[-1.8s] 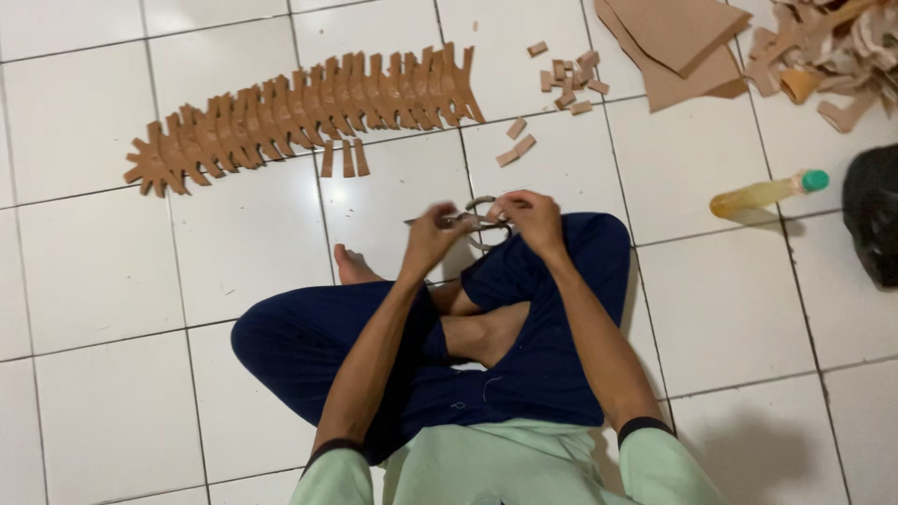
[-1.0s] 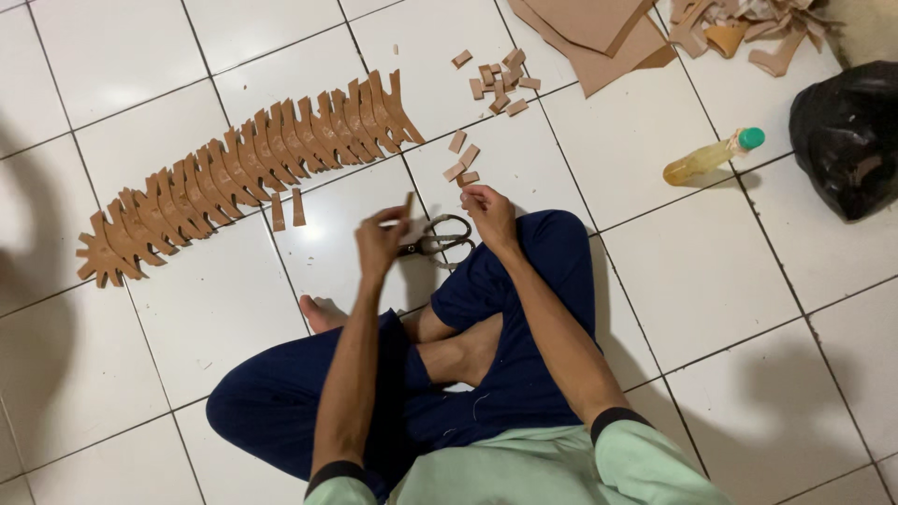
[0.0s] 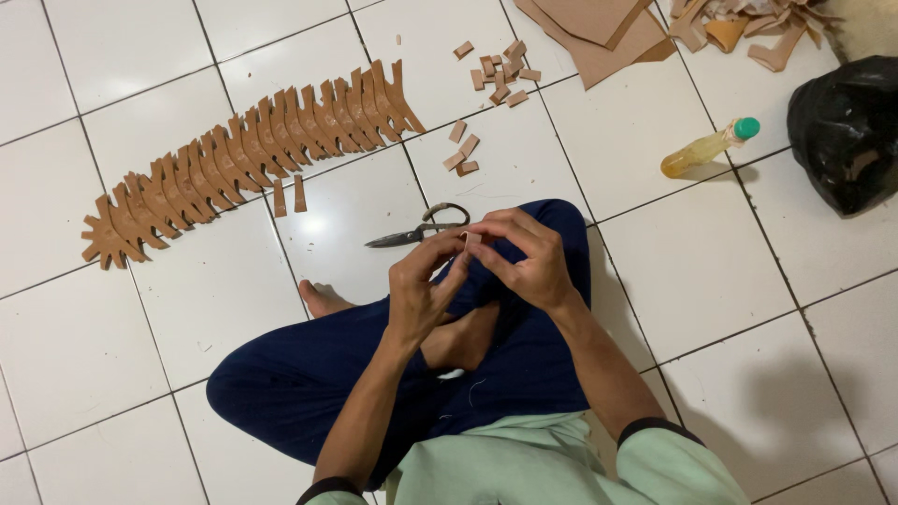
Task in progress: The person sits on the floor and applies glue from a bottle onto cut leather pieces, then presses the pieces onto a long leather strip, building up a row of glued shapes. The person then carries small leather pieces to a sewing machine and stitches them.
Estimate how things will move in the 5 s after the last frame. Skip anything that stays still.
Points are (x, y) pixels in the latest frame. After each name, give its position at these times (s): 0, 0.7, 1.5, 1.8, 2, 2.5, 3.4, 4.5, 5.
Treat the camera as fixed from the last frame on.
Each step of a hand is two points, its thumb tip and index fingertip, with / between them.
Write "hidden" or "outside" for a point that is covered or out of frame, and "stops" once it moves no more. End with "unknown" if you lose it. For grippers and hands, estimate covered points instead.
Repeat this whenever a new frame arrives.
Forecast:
small tan leather strip: (471, 240) (464, 244) (462, 246) (462, 246) (464, 240) (459, 236) (456, 212) (443, 178) (443, 178)
small tan leather strip: (299, 194) (299, 194) (299, 194) (299, 194) (299, 194) (299, 194) (299, 194) (427, 239) (435, 256)
left hand: (469, 256)/(468, 242) (463, 259)/(462, 240) (462, 259)/(462, 242) (461, 259)/(460, 243) (466, 261)/(453, 229) (459, 255)/(460, 241) (409, 217)/(391, 207) (428, 249)/(423, 230) (438, 275)/(433, 261)
right hand: (473, 247)/(475, 227) (466, 252)/(467, 236) (468, 256)/(467, 239) (469, 257)/(469, 241) (473, 233)/(470, 224) (464, 226)/(461, 221) (455, 194)/(452, 197) (432, 234)/(430, 220) (439, 266)/(437, 238)

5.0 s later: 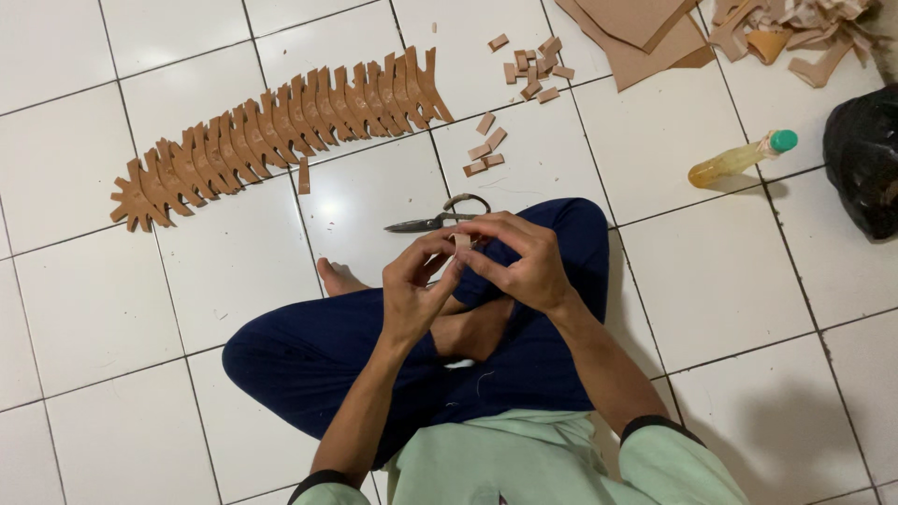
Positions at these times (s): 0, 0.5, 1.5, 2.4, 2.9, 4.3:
small tan leather strip: (462, 243) (462, 252) (461, 244) (461, 240) (472, 212) (478, 152)
small tan leather strip: (303, 175) (303, 175) (303, 175) (303, 175) (303, 175) (465, 215)
left hand: (461, 263)/(458, 249) (459, 265)/(459, 249) (470, 266)/(457, 237) (459, 252)/(459, 240) (438, 217)/(416, 208) (465, 229)/(461, 211)
right hand: (464, 253)/(464, 225) (462, 262)/(465, 242) (470, 237)/(466, 225) (462, 229)/(460, 220) (471, 206)/(467, 202) (471, 221)/(474, 204)

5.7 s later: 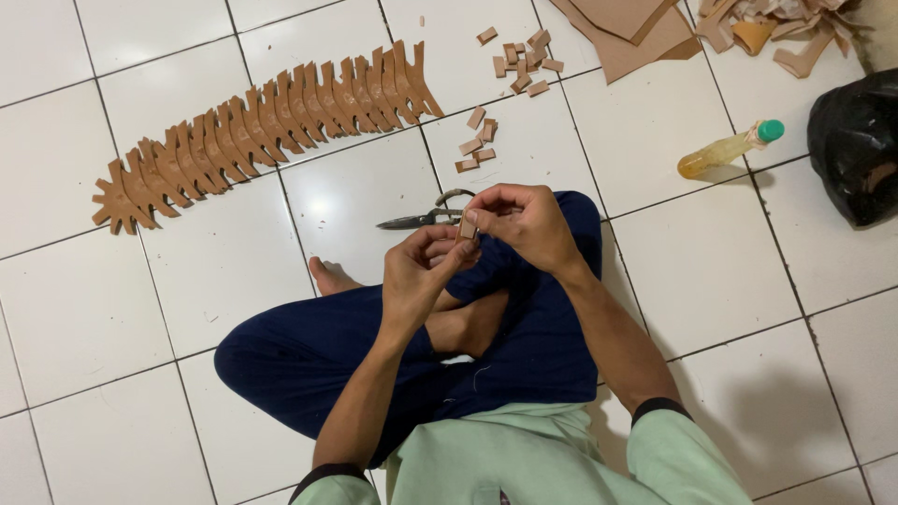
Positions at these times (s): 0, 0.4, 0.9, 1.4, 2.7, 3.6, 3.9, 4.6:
metal scissors: (429, 217) (429, 217) (429, 217) (429, 217) (429, 217) (429, 217) (524, 104) (286, 220)
bunch of small leather pieces: (525, 62) (525, 62) (525, 62) (517, 65) (506, 125) (512, 119) (533, 120) (559, 107)
left hand: (467, 246)/(464, 232) (461, 229)/(447, 220) (463, 154)/(459, 139) (507, 150)/(482, 113) (472, 160)/(449, 147) (507, 136)/(511, 130) (461, 200)/(455, 182) (313, 215)/(306, 201)
right hand: (470, 213)/(468, 210) (465, 195)/(465, 192) (468, 135)/(485, 98) (474, 78)/(477, 53) (484, 130)/(483, 120) (511, 141)/(497, 112) (513, 110)/(518, 124) (555, 70)/(555, 81)

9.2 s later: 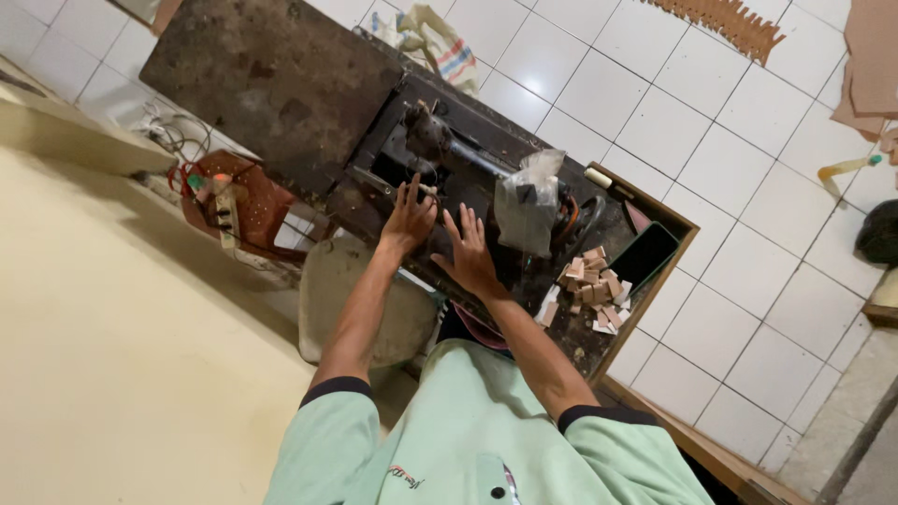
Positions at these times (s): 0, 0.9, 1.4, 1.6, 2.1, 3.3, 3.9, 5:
metal scissors: (404, 192) (399, 199) (344, 135) (342, 129) (336, 133) (298, 111) stops
bunch of small leather pieces: (595, 285) (595, 285) (595, 285) (595, 285) (597, 311) (659, 340) (384, 160) (361, 107)
left hand: (444, 199)/(444, 184) (408, 241)/(427, 235) (359, 173)/(380, 172) (355, 160)/(378, 154) (352, 158)/(363, 154) (367, 155)/(366, 133) (340, 139)/(334, 117) (361, 121)/(352, 115)
right hand: (423, 247)/(438, 199) (435, 268)/(456, 233) (462, 243)/(481, 231) (467, 240)/(483, 232) (579, 311)/(593, 311) (713, 348)/(689, 343) (440, 151)/(403, 148) (392, 110)/(396, 97)

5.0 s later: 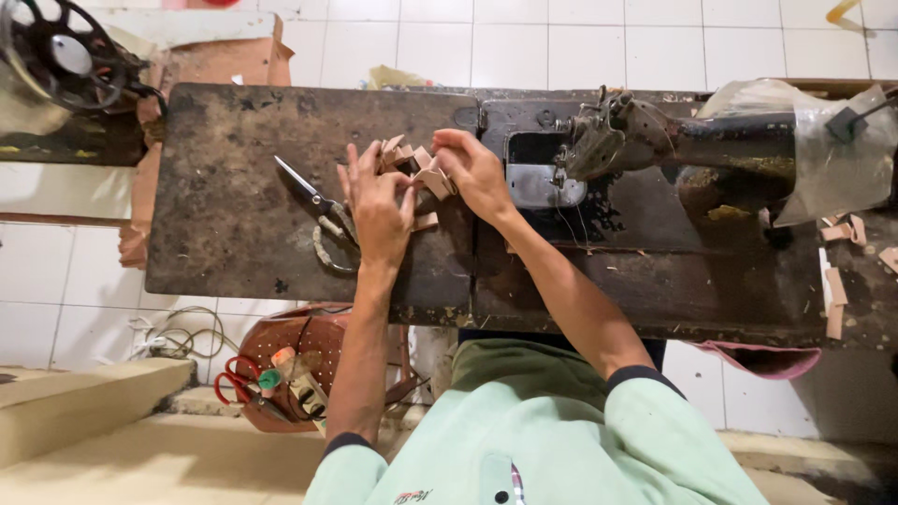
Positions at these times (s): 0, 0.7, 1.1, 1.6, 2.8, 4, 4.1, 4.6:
bunch of small leather pieces: (413, 168) (403, 184) (403, 184) (403, 184) (392, 173) (371, 174) stops
few flat leather scraps: hidden (515, 217) outside outside stops
small folded leather piece: hidden hidden hidden hidden hidden (462, 227) (482, 241) (539, 215)
left hand: (421, 185)/(406, 183) (467, 226)/(461, 197) (508, 249)/(511, 243) (500, 242)/(498, 243) (405, 220)/(366, 194) (451, 235)/(443, 213) (478, 240)/(477, 233) (537, 212)/(528, 199)
right hand: (448, 153)/(444, 135) (524, 223)/(523, 201) outside (803, 252)/(820, 247) (428, 196)/(425, 164) (477, 223)/(468, 217) (496, 241)/(489, 232) (556, 217)/(569, 212)

